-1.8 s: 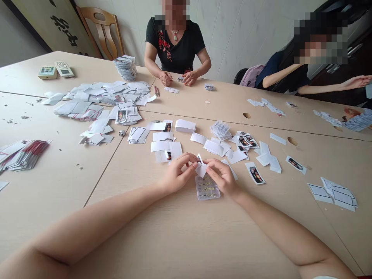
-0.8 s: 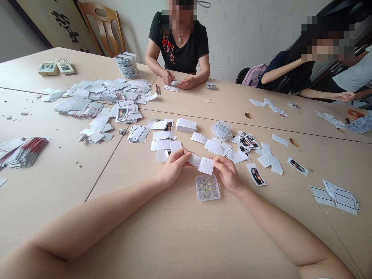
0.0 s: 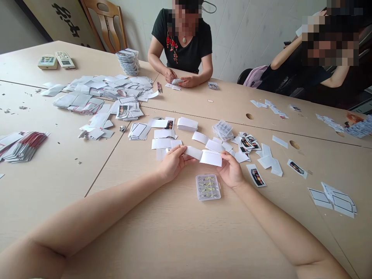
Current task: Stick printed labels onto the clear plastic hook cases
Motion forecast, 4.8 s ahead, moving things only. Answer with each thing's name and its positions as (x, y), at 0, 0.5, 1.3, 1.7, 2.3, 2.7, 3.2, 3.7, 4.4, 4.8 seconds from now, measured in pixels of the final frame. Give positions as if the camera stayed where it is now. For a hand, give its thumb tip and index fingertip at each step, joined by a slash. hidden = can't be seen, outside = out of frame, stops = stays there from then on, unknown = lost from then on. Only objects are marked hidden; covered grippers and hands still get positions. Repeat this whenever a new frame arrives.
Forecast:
black printed label: (194, 153) (192, 149) (190, 148) (196, 154) (201, 155) (208, 158) (204, 165) (206, 164) (203, 162) (204, 160)
white label backing paper: (211, 158) (209, 156) (211, 153) (199, 154) stops
left hand: (188, 147)/(187, 151) (185, 146)/(187, 145) (184, 145)/(186, 145) (190, 151)/(189, 158) (197, 169)/(203, 164) (198, 172)/(199, 168) (201, 163)/(196, 168) (200, 165)/(194, 170) (197, 162)/(194, 166) (199, 159)/(195, 159)
right hand: (221, 155)/(223, 159) (220, 156)/(221, 159) (221, 154)/(220, 159) (213, 154)/(214, 159) (206, 175)/(205, 154) (212, 165)/(213, 158) (213, 167)/(207, 162) (216, 162)/(211, 163) (213, 165)/(213, 171) (214, 166)/(215, 172)

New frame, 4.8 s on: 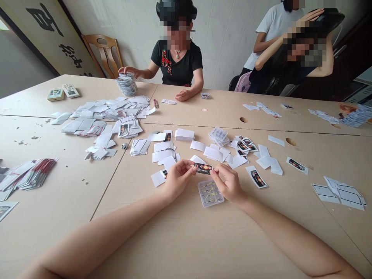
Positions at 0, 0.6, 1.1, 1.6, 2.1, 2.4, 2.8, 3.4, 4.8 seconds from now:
black printed label: (203, 168) (204, 170) (207, 174) (212, 177) (209, 183) (209, 187) (211, 183) (233, 172) (216, 189)
clear plastic hook case: (210, 192) (210, 192) (210, 192) (210, 192) (210, 192) (210, 192) (210, 192) (208, 192) (209, 204)
left hand: (198, 167)/(195, 168) (198, 169)/(195, 172) (201, 172)/(197, 176) (208, 178)/(203, 180) (207, 181)/(201, 186) (205, 184)/(199, 190) (209, 188)/(203, 184) (215, 202)/(198, 176) (217, 190)/(204, 198)
right hand: (213, 173)/(215, 179) (212, 173)/(216, 180) (215, 177)/(220, 185) (221, 181)/(227, 190) (217, 182)/(222, 192) (217, 187)/(223, 198) (221, 183)/(229, 195) (235, 175)/(237, 184) (218, 193)/(227, 199)

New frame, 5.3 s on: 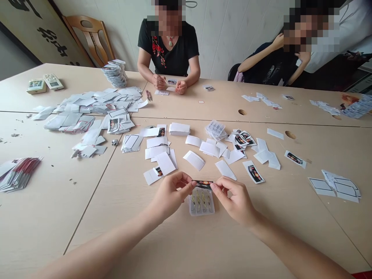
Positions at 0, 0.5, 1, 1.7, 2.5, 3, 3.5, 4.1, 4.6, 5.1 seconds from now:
black printed label: (203, 184) (202, 187) (201, 188) (203, 189) stops
left hand: (198, 181)/(192, 188) (195, 184)/(191, 189) (193, 187)/(191, 191) (196, 186)/(192, 194) (196, 191)/(193, 195) stops

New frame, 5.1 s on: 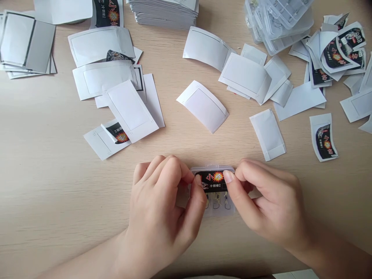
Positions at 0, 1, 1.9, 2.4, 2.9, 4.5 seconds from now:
black printed label: (213, 181) (216, 197) (257, 178) (252, 205) (255, 230) hidden
clear plastic hook case: (214, 190) (214, 202) (250, 201) (238, 230) (241, 246) hidden
right hand: (230, 179)/(252, 201) (244, 187)/(239, 188) (258, 197)/(244, 155) unknown

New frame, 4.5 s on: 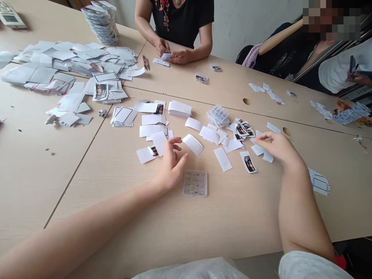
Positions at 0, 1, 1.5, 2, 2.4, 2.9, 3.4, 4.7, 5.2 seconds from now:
black printed label: (249, 163) (237, 163) (196, 153) (194, 149) (197, 149) (199, 148) (199, 152) (203, 154) (204, 158)
left hand: (185, 154)/(183, 142) (187, 157)/(185, 144) (201, 170)/(195, 158) (196, 160)/(193, 158) (197, 161)/(195, 160) (192, 157)/(192, 158) (190, 154)/(190, 157) (185, 149)/(183, 153) (185, 148)/(183, 152)

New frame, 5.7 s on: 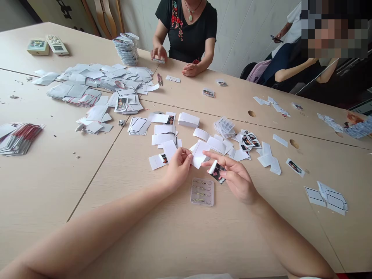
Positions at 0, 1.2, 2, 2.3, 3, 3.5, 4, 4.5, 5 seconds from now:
clear plastic hook case: (202, 191) (202, 191) (206, 194) (207, 199) (207, 203) stops
black printed label: (217, 171) (203, 161) (233, 170) (228, 170) (225, 177) (219, 180) (217, 177) (212, 191) (209, 195)
white label backing paper: (200, 153) (151, 132) stops
left hand: (194, 154)/(191, 158) (200, 162)/(193, 169) (205, 212)/(208, 185) (191, 202)/(213, 200) (226, 185)/(211, 186) (218, 179)/(210, 189) (213, 175)/(203, 184) (207, 188)/(198, 200) (201, 193)/(197, 203)
right hand: (219, 171)/(215, 175) (209, 169)/(210, 162) (232, 171)/(234, 176) (226, 173)/(232, 177) (225, 180)/(233, 191) (226, 179)/(228, 187) (226, 180)/(232, 190) (221, 189)/(226, 203) (218, 196)/(228, 207)

